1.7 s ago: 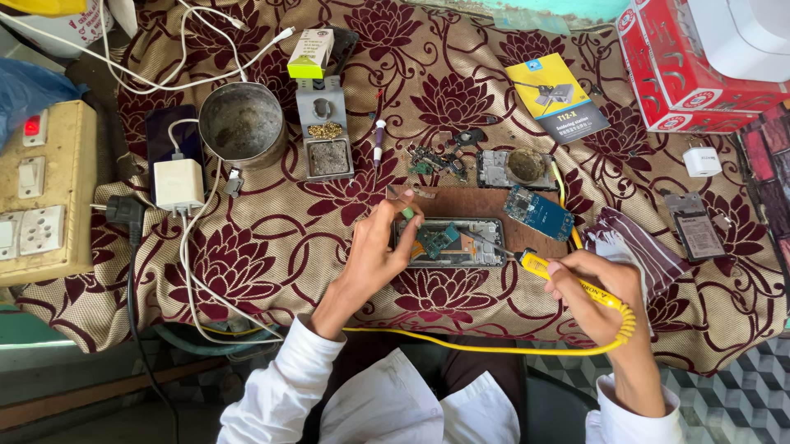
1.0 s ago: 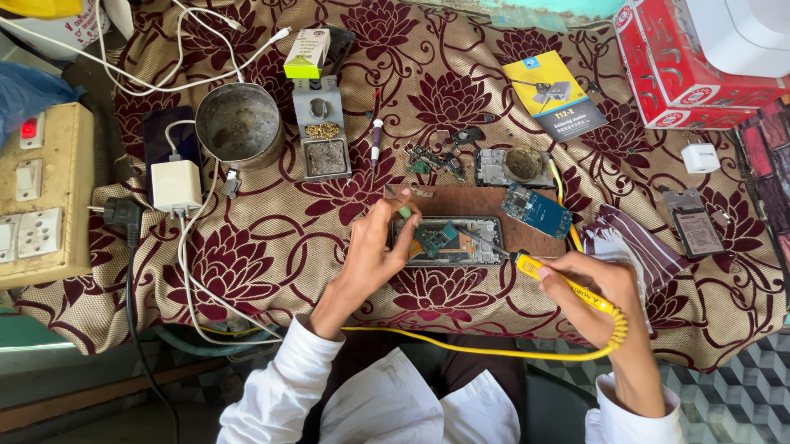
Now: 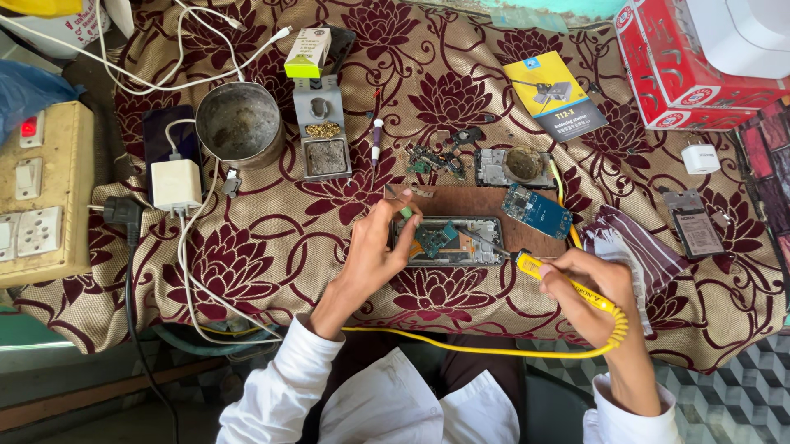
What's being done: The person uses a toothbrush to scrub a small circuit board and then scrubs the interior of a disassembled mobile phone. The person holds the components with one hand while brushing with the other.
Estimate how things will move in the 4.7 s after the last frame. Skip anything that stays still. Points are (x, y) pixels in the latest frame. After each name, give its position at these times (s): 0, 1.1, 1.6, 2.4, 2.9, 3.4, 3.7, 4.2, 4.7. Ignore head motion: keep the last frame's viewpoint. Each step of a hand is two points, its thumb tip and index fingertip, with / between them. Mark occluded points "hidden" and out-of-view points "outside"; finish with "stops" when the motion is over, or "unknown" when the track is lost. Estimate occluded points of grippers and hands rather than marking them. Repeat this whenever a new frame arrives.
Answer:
yellow soldering iron: (544, 273) (541, 276) (546, 272) (542, 276) (531, 283) (532, 284) (529, 287) (512, 296) (512, 296)
right hand: (547, 275)/(546, 277) (540, 279)/(540, 274) (553, 265)/(547, 275) (548, 271)/(545, 278) (534, 283)/(536, 276) (534, 284)/(536, 275) (530, 287)/(531, 280) (508, 313)/(503, 287) (511, 305)/(508, 282)

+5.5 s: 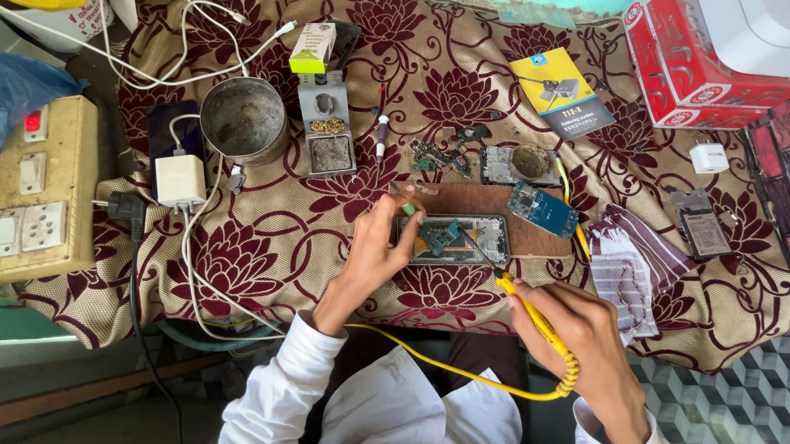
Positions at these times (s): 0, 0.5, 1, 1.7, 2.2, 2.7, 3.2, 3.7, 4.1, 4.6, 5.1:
yellow soldering iron: (517, 296) (523, 290) (531, 287) (529, 287) (530, 283) (530, 285) (553, 273) (542, 275) (540, 277) (540, 273) (547, 270)
right hand: (515, 304)/(516, 286) (523, 297)/(526, 281) (532, 291)/(535, 282) (531, 288)/(534, 281) (534, 279)/(539, 288) (529, 287)/(532, 288) (563, 271)/(558, 274) (549, 272)/(547, 274) (549, 270)/(546, 284) (541, 274)/(539, 279) (554, 263)/(547, 276)

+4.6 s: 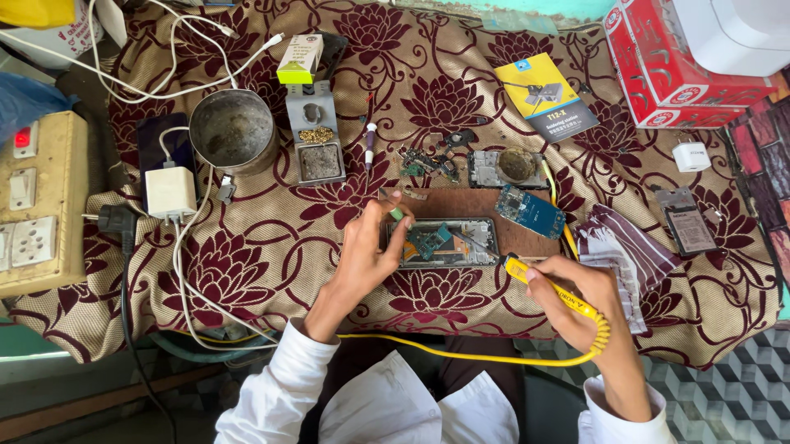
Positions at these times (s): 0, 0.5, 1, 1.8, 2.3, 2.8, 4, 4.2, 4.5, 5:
right hand: (533, 278)/(531, 283) (545, 266)/(538, 280) (540, 275)/(538, 275) (538, 274)/(536, 275) (548, 263)/(540, 274) (539, 270)/(540, 276) (541, 269)/(542, 274) (545, 264)/(545, 275) (534, 276)/(535, 273) (539, 274)/(544, 276)

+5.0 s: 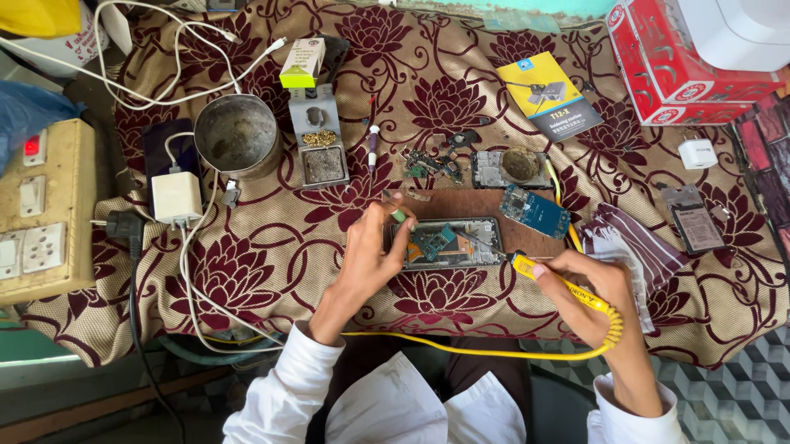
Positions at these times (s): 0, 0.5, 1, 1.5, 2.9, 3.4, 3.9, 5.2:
yellow soldering iron: (539, 274) (540, 272) (540, 269) (533, 277) (535, 274) (525, 276) (532, 280) (522, 284)
right hand: (541, 273)/(546, 275) (541, 280)/(541, 265) (548, 267)/(549, 286) (532, 289)/(532, 273) (541, 273)/(543, 279) (522, 290)/(520, 275) (534, 283)/(536, 278) (525, 285)/(534, 291)

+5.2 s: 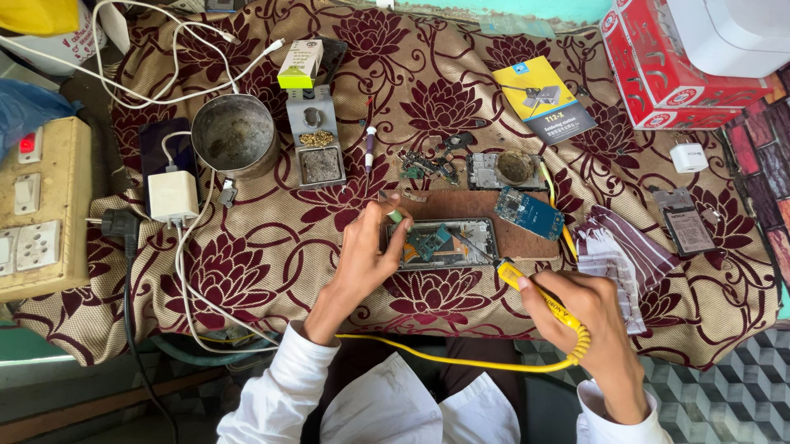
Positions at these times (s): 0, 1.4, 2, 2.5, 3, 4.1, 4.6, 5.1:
right hand: (525, 285)/(534, 291) (523, 294)/(526, 292) (524, 293)/(529, 293) (529, 295)/(528, 283) (529, 288)/(537, 291) (524, 288)/(528, 275) (524, 291)/(528, 282) (512, 307)/(508, 287)

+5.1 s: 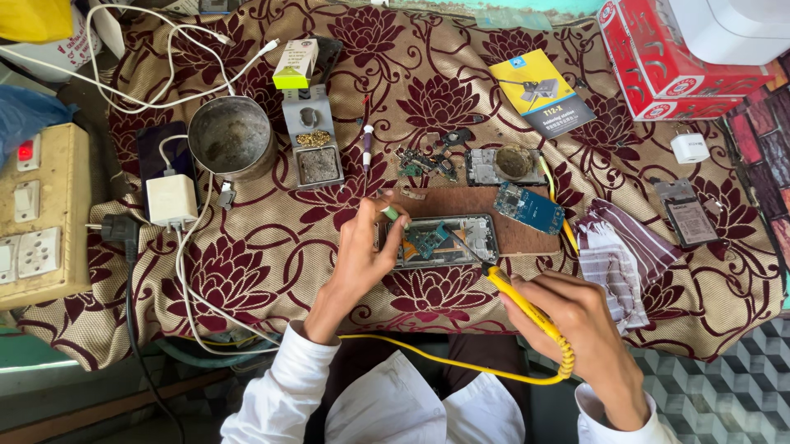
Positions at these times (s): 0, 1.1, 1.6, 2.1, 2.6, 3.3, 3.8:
right hand: (511, 305)/(506, 285) (506, 309)/(505, 289) (504, 307)/(506, 289) (503, 307)/(506, 295) (506, 307)/(508, 293) (521, 291)/(527, 293) (519, 296)/(518, 285)

